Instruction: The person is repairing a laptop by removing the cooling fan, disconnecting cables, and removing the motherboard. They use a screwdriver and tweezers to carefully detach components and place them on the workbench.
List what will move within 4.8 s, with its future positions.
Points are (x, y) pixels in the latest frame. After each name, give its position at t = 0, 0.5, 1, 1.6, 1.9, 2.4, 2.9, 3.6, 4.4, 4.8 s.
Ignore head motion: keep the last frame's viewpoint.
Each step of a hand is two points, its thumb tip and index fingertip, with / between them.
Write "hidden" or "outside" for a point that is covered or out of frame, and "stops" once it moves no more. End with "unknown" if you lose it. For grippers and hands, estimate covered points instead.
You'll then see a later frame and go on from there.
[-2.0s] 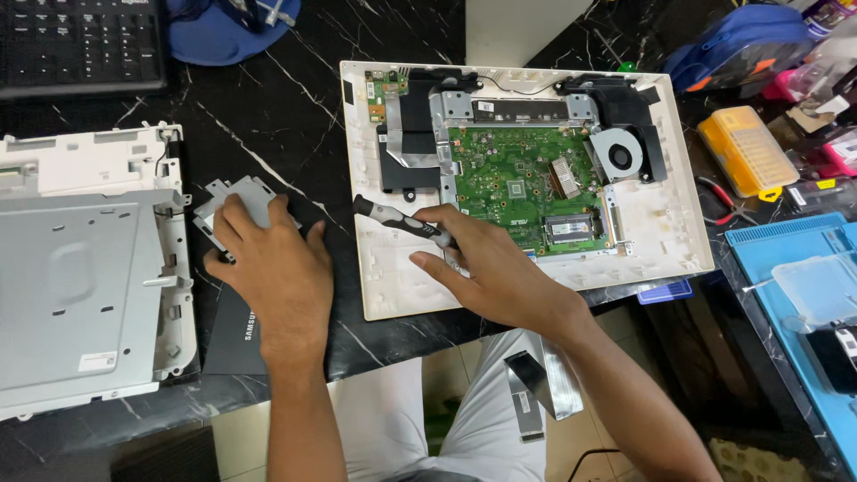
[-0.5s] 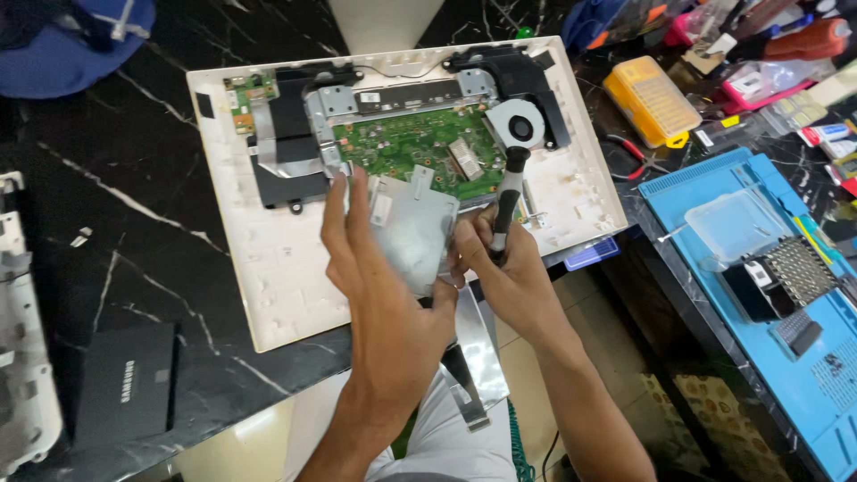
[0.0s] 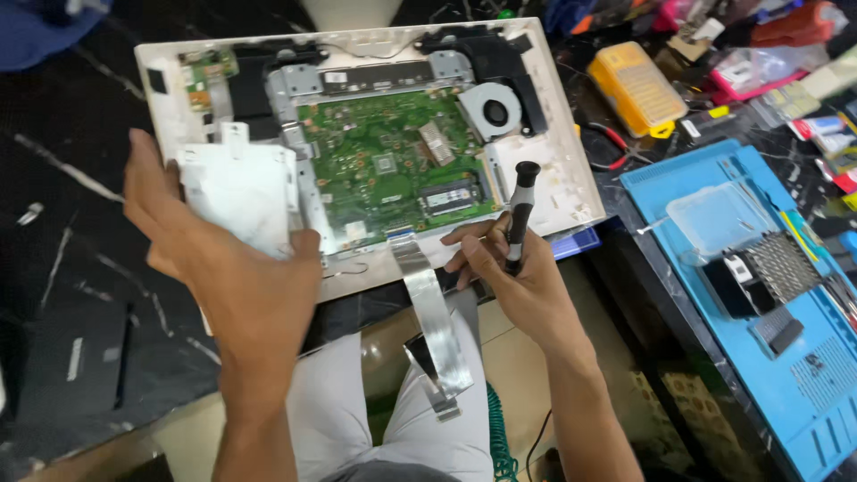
grey metal drive bracket: (241, 194) (106, 242) (130, 230) stops
black and grey screwdriver: (518, 225) (426, 236) (479, 193) (545, 176) (521, 165) (513, 191) (512, 210) (522, 238) (404, 256) (125, 218)
left hand: (294, 227)/(139, 137) (172, 262)/(35, 197) (167, 249)/(74, 194) (406, 201)/(397, 154) (416, 186)/(410, 145) (359, 188)/(360, 162) (410, 348)/(451, 307) (433, 335)/(469, 312) (355, 275)/(377, 241) (134, 235)/(100, 213)
right hand: (467, 242)/(470, 249) (391, 266)/(421, 272) (475, 209)/(466, 209) (536, 175)/(553, 169) (514, 159)/(520, 159) (505, 187)/(524, 188) (509, 204)/(527, 209) (524, 237)/(538, 230) (392, 271)/(404, 238) (381, 228)/(382, 212)

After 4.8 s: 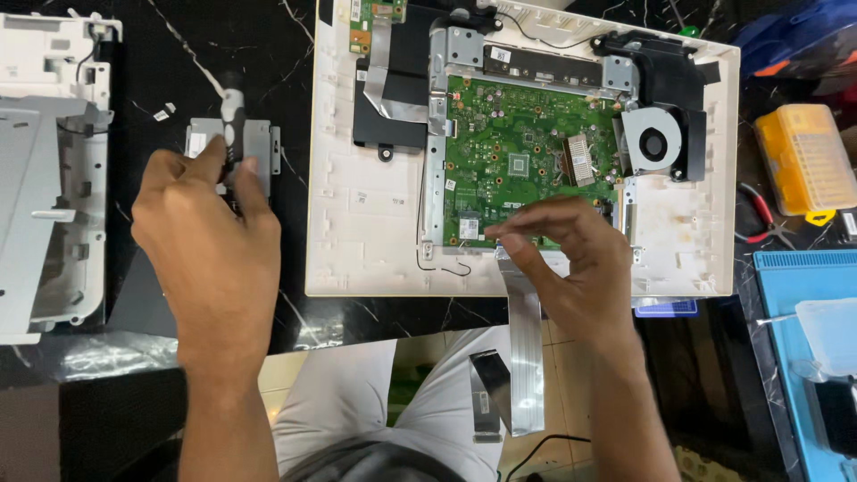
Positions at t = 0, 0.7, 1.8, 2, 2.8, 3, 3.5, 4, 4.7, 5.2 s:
left hand: (242, 169)/(215, 136) (309, 157)/(254, 104) (434, 247)/(448, 239) (435, 240)/(454, 237) (444, 261)/(440, 269) (444, 261)/(441, 270) (438, 261)/(434, 266) (426, 256)/(430, 273) (433, 259)/(437, 261) (437, 263)/(437, 258)
right hand: (505, 240)/(513, 223) (513, 194)/(518, 180) (470, 246)/(466, 235) (484, 236)/(466, 239) (495, 256)/(472, 253) (478, 241)/(474, 236) (471, 246)/(476, 236) (468, 248)/(474, 240) (471, 257)/(470, 245) (469, 251)/(467, 242)

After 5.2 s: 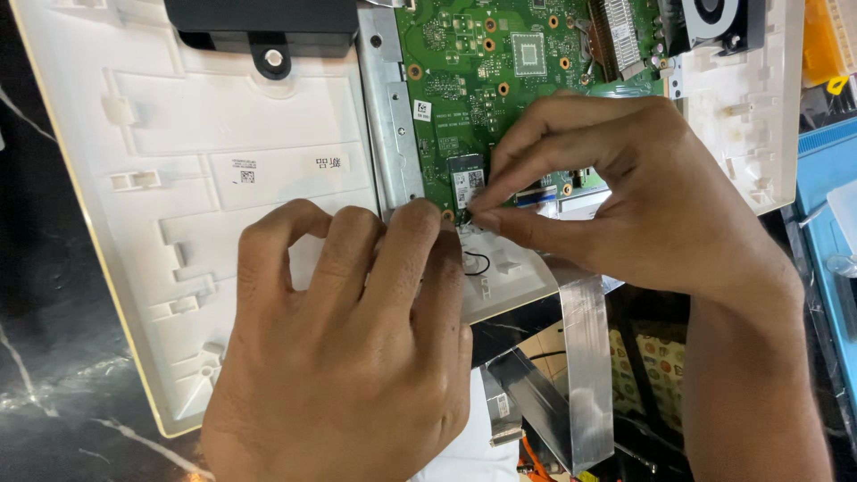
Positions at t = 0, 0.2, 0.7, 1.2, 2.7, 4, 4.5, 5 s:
metal tweezers: hidden hidden hidden hidden hidden outside (647, 181) (606, 142)
left hand: (438, 262)/(433, 249) (435, 265)/(432, 252) (450, 283)/(450, 238) (488, 265)/(522, 238) (833, 442)/outside outside (466, 189)/(496, 130) (408, 193)/(425, 193)
right hand: (478, 219)/(473, 204) (479, 224)/(478, 208) (492, 230)/(484, 214) (609, 227)/(611, 204) outside outside (574, 185)/(600, 173) (540, 138)/(567, 134)

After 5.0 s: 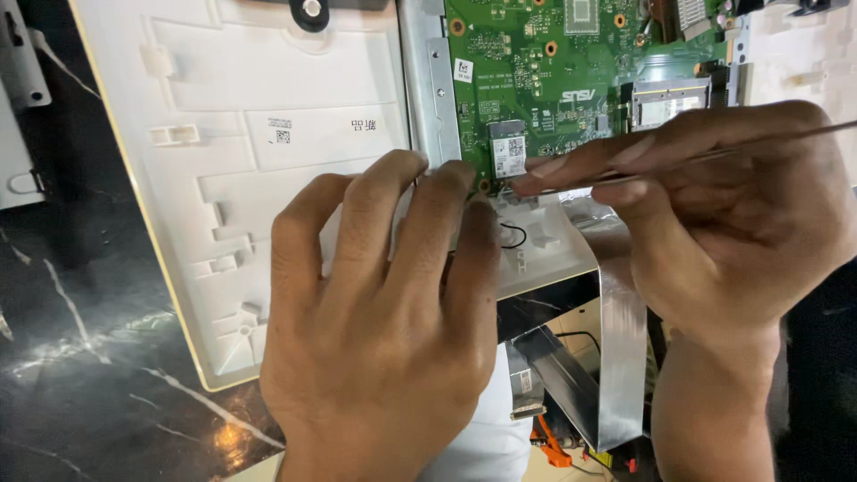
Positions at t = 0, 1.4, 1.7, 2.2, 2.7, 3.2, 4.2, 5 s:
metal tweezers: (683, 161) (664, 166) (654, 187) (662, 198) (646, 189) (675, 164) (686, 160) (666, 165)
left hand: (457, 216)/(472, 211) (464, 190)/(480, 203) (462, 195)/(479, 211) (440, 195)/(482, 208) (454, 191)/(497, 202) (478, 209)/(500, 201) (481, 208)/(499, 201) (470, 214)/(496, 209)
right hand: (603, 150)/(636, 148) (594, 149)/(614, 164) (597, 165)/(600, 186) (620, 165)/(609, 200) (595, 157)/(597, 193) (606, 133)/(633, 172) (616, 150)/(653, 158) (604, 156)/(617, 171)

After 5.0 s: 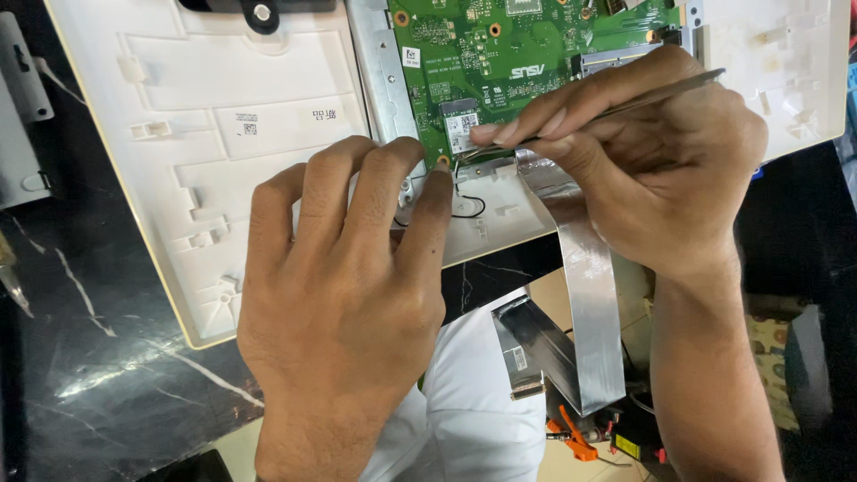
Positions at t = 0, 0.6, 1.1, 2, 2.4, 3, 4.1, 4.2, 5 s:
metal tweezers: (592, 118) (602, 102) (592, 102) (584, 111) (598, 100) (600, 78) (609, 71) (602, 68) (600, 104)
left hand: (405, 180)/(436, 176) (402, 175)/(432, 166) (396, 166)/(430, 166) (412, 178)/(437, 151) (409, 180)/(430, 150) (487, 271)/(443, 139) (489, 287)/(435, 166) (489, 279)/(442, 159) (489, 284)/(440, 181)
right hand: (535, 116)/(548, 130) (536, 103)/(576, 105) (528, 107)/(552, 113) (526, 109)/(543, 119) (537, 98)/(570, 102) (550, 103)/(570, 74) (559, 90)/(580, 71) (550, 89)/(572, 68) (544, 114)/(577, 109)

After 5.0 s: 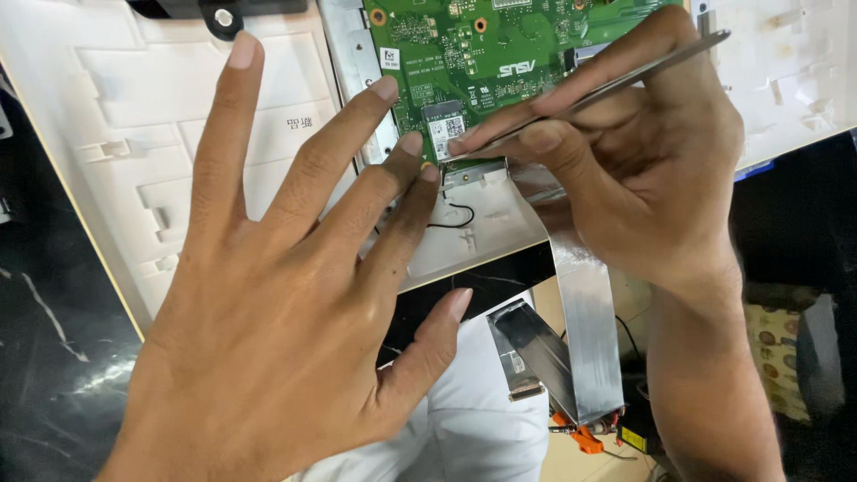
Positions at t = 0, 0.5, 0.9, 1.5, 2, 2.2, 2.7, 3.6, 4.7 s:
metal tweezers: (587, 100) (580, 103) (576, 103) (578, 107) (576, 111) (575, 113) (565, 117) (559, 105) (577, 90)
left hand: (472, 295)/(420, 185) (472, 297)/(406, 183) (471, 295)/(400, 166) (465, 296)/(405, 169) (468, 296)/(410, 163) (473, 297)/(404, 171) (471, 299)/(405, 176) (465, 299)/(412, 163) (463, 293)/(424, 158)
right hand: (527, 112)/(561, 107) (520, 117)/(549, 102) (509, 113)/(540, 98) (516, 119)/(555, 107) (520, 123)/(548, 111) (518, 128)/(547, 114) (506, 132)/(526, 120) (496, 124)/(521, 106) (518, 113)/(537, 95)

